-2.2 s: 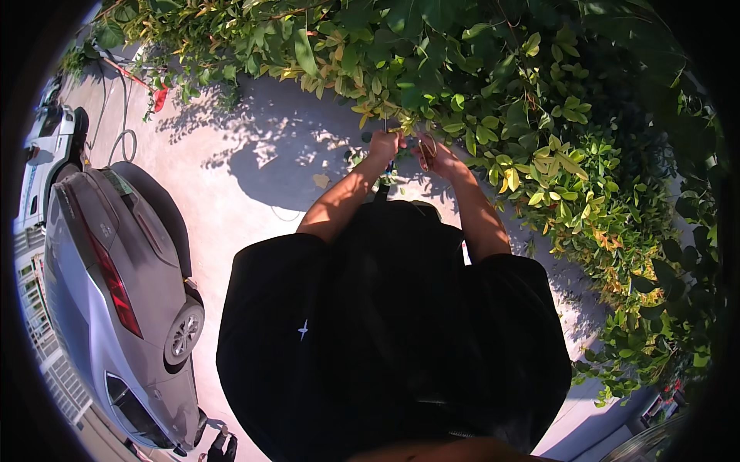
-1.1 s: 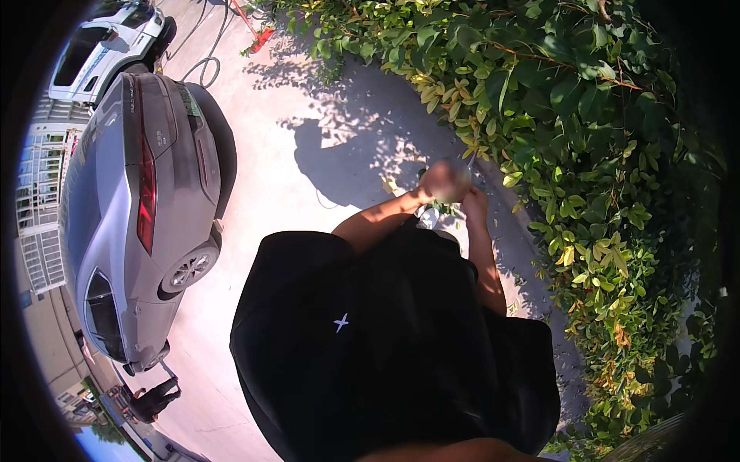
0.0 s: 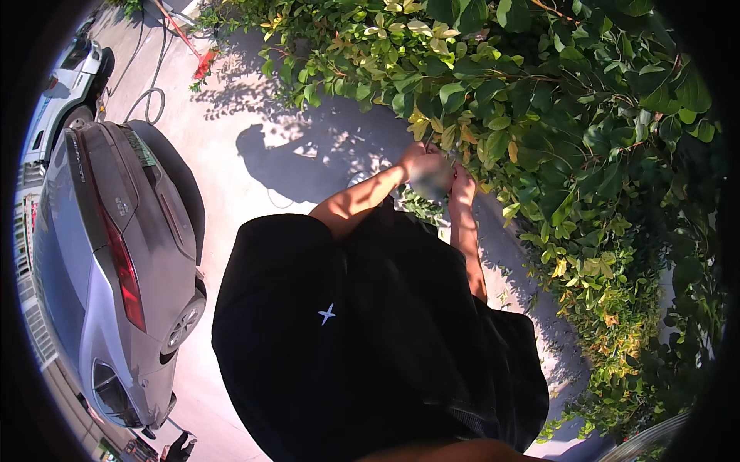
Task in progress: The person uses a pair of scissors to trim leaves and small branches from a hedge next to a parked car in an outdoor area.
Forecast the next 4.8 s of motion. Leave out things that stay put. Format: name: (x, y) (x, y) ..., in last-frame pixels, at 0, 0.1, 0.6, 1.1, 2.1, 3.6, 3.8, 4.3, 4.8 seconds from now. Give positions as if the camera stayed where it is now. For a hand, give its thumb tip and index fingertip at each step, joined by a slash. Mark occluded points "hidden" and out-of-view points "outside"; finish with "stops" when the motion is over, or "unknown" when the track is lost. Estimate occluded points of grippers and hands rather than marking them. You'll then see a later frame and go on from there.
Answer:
gold-handled scissors: (451, 171) (455, 166) (495, 167) (500, 164) (451, 137) (403, 76) (404, 66) (427, 52) (425, 83)
blue-handled scissors: hidden hidden hidden hidden (421, 149) (357, 81) (354, 61) (393, 57) hidden
left hand: (441, 155)/(442, 157) (442, 149)/(442, 151) (494, 139)/(479, 144) (507, 142)/(498, 147) (449, 119)/(443, 131) (400, 61)/(383, 72) (400, 49)/(387, 55) (430, 38)/(422, 44) (434, 77)/(429, 84)
right hand: (463, 162)/(459, 173) (467, 159)/(462, 170) (506, 163)/(499, 173) (511, 160)/(506, 152) (464, 126)/(464, 136) (428, 91)/(409, 92) (418, 79)/(407, 77) (440, 59)/(433, 51) (439, 89)/(434, 89)

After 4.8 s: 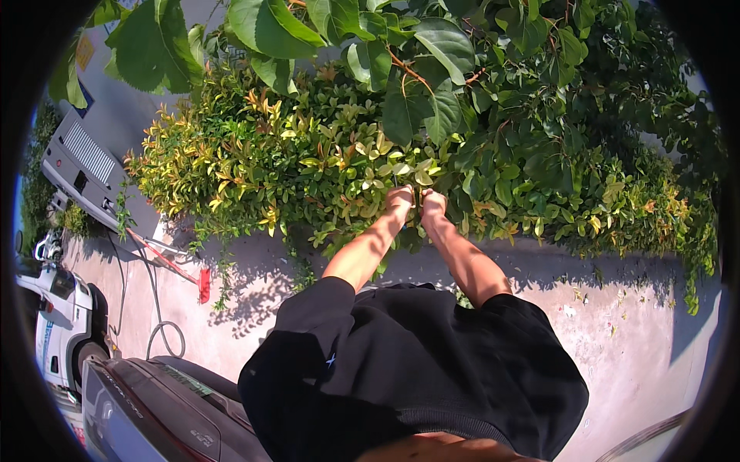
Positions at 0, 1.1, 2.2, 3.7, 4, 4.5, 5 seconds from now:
gold-handled scissors: (416, 196) (362, 240) (249, 213) (291, 162) (293, 163) (292, 144) (282, 145)
blue-handled scissors: hidden hidden (241, 248) (295, 185) (283, 178) (293, 175) (296, 164)
left hand: (417, 188)/(418, 195) (352, 227)/(361, 237) (244, 215)/(246, 227) (283, 166)/(289, 171) (286, 166)/(294, 165) (284, 149)/(291, 153) (275, 150)/(280, 148)
right hand: (430, 192)/(428, 194) (376, 235)/(372, 249) (253, 200)/(258, 201) (289, 156)/(298, 150) (290, 156)/(290, 162) (291, 134)/(303, 129) (277, 140)/(277, 143)

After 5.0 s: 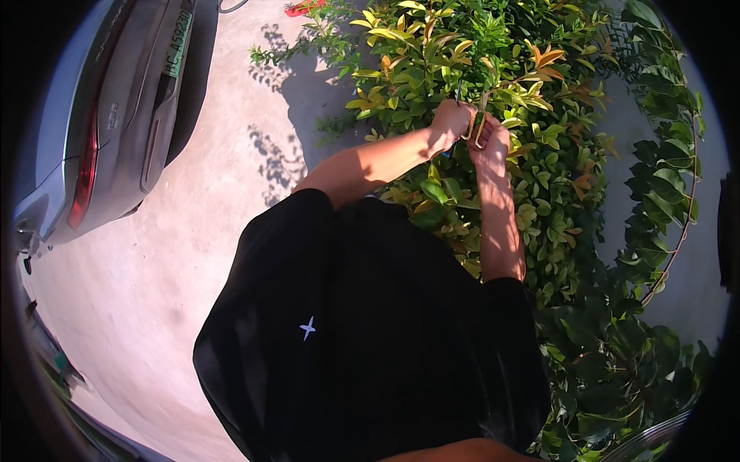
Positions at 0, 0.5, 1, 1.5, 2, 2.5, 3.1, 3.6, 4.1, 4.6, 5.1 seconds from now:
gold-handled scissors: (479, 121) (439, 137) (430, 111) (394, 126) (396, 109) (347, 93) (342, 96) (362, 82) (330, 72) (431, 42) (464, 32)
blue-handled scissors: (450, 143) (397, 159) (420, 141) (361, 152) (395, 140) (326, 121) (315, 118) (354, 106) (316, 102) (382, 57) (446, 57)
left hand: (472, 108)/(475, 116) (425, 125)/(424, 137) (419, 98)/(430, 107) (384, 117)/(373, 130) (386, 103)/(393, 108) (337, 90)/(333, 99) (335, 92)/(327, 99) (353, 78)/(359, 79) (323, 69)/(324, 77) (417, 30)/(411, 43) (461, 21)/(467, 33)
right hand: (486, 113)/(481, 115) (451, 126)/(469, 141) (437, 97)/(427, 99) (406, 115)/(419, 122) (402, 97)/(389, 101) (353, 84)/(357, 86) (357, 86)/(360, 89) (366, 72)/(360, 75) (339, 66)/(342, 75) (453, 40)/(459, 54) (481, 28)/(478, 29)

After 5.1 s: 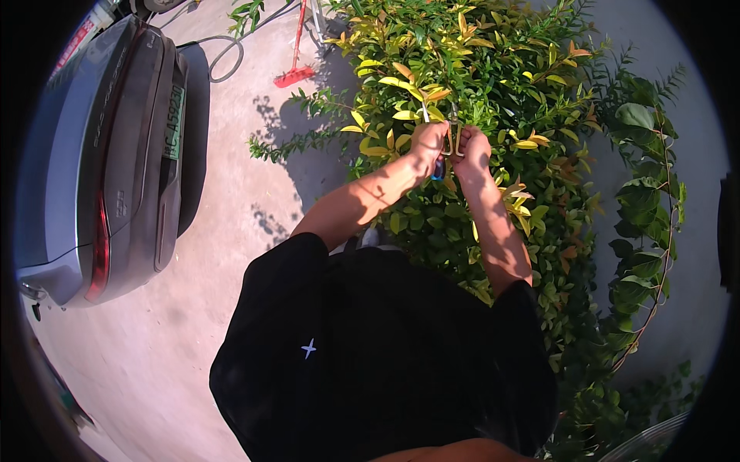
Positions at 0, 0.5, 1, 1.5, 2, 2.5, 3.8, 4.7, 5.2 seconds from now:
gold-handled scissors: (452, 134) (445, 156) (439, 155) (446, 150) (459, 166) (458, 170) (396, 157) (394, 162) (396, 185)
blue-handled scissors: (437, 164) (423, 186) (417, 126) (364, 118) (383, 85) (396, 86) (316, 135) (253, 178) (327, 160)
long leafy branch: (249, 16) (249, 16) (249, 16) (249, 16) (249, 16) outside (282, 96) (246, 151) (255, 207)
left hand: (449, 122)/(455, 135) (436, 144)/(451, 160) (435, 142)/(426, 145) (376, 79)/(373, 82) (395, 50)/(392, 50) (412, 50)/(410, 50) (315, 107)/(317, 102) (241, 151)/(243, 156) (339, 170)/(335, 171)
right hand: (469, 126)/(466, 131) (461, 152)/(453, 161) (440, 158)/(431, 155) (440, 161)/(433, 147) (482, 158)/(441, 161) (472, 164)/(442, 169) (400, 140)/(396, 147) (386, 153)/(389, 175) (390, 183)/(379, 196)

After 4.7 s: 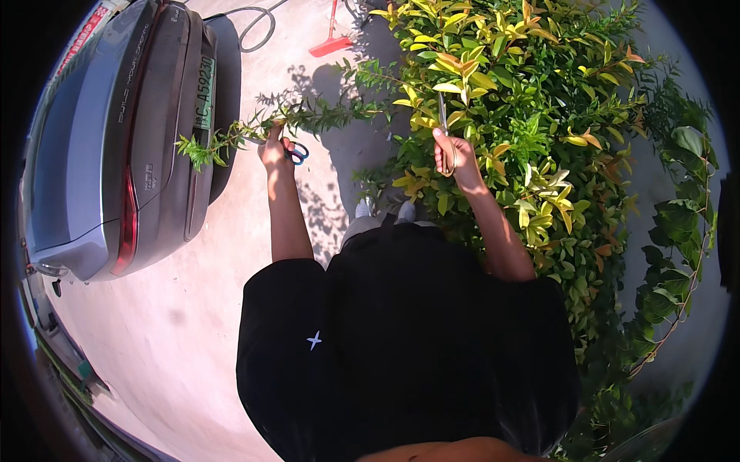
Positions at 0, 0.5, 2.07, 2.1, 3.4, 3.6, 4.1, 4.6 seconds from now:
gold-handled scissors: (445, 141) (446, 164) (488, 162) (486, 163) (411, 163) (401, 162) (394, 133) (399, 155)
blue-handled scissors: (293, 151) (371, 134) (396, 147) (396, 146) (363, 190) (364, 181) (361, 168) (359, 161)
long leafy branch: (281, 122) (285, 178) stops
left hand: (279, 124)/(281, 128) (384, 145)/(379, 145) (412, 158)/(404, 160) (411, 159)/(403, 161) (369, 198)/(365, 198) (371, 189)/(369, 189) (370, 172)/(369, 172) (371, 161)/(371, 161)
right hand: (438, 132)/(440, 154) (441, 162)/(428, 174) (482, 172)/(503, 169) (480, 174)/(501, 171) (414, 147)/(401, 158) (395, 154)/(393, 167) (389, 119)/(387, 135) (388, 153)/(398, 162)

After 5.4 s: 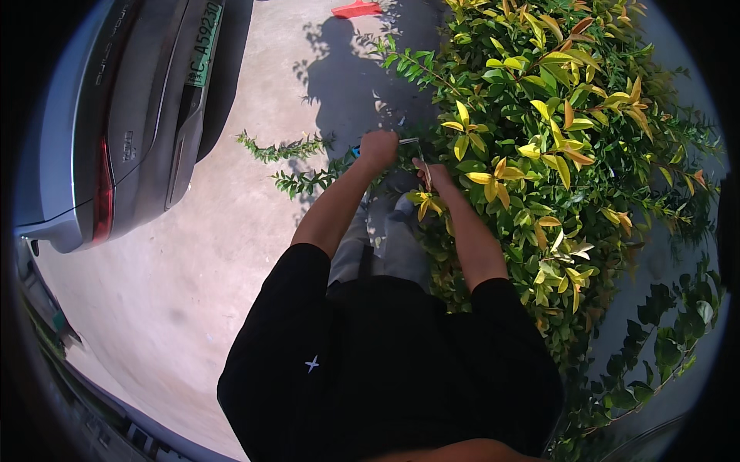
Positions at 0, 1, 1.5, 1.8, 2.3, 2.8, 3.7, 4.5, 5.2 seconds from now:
gold-handled scissors: (423, 169) (432, 134) (438, 118) (474, 109) (480, 87) (539, 216) (570, 189) (519, 112) (623, 202)
blue-handled scissors: (364, 149) (423, 86) (396, 122) (394, 107) (386, 98) (425, 118) (465, 145) (475, 153) (549, 214)
green leafy sprig: (318, 177) (317, 131) stops
left hand: (387, 148)/(387, 145) (417, 88)/(423, 71) (406, 121)/(407, 119) (406, 102)/(408, 97) (408, 91)/(406, 87) (449, 115)/(449, 109) (488, 140)/(489, 134) (498, 150)/(499, 143) (570, 213)/(571, 207)
right hand: (413, 161)/(422, 175) (435, 112)/(425, 131) (431, 102)/(434, 122) (498, 97)/(463, 107) (474, 70)/(472, 99) (514, 225)/(544, 224) (555, 198)/(578, 198) (521, 127)/(541, 131) (616, 208)/(624, 223)

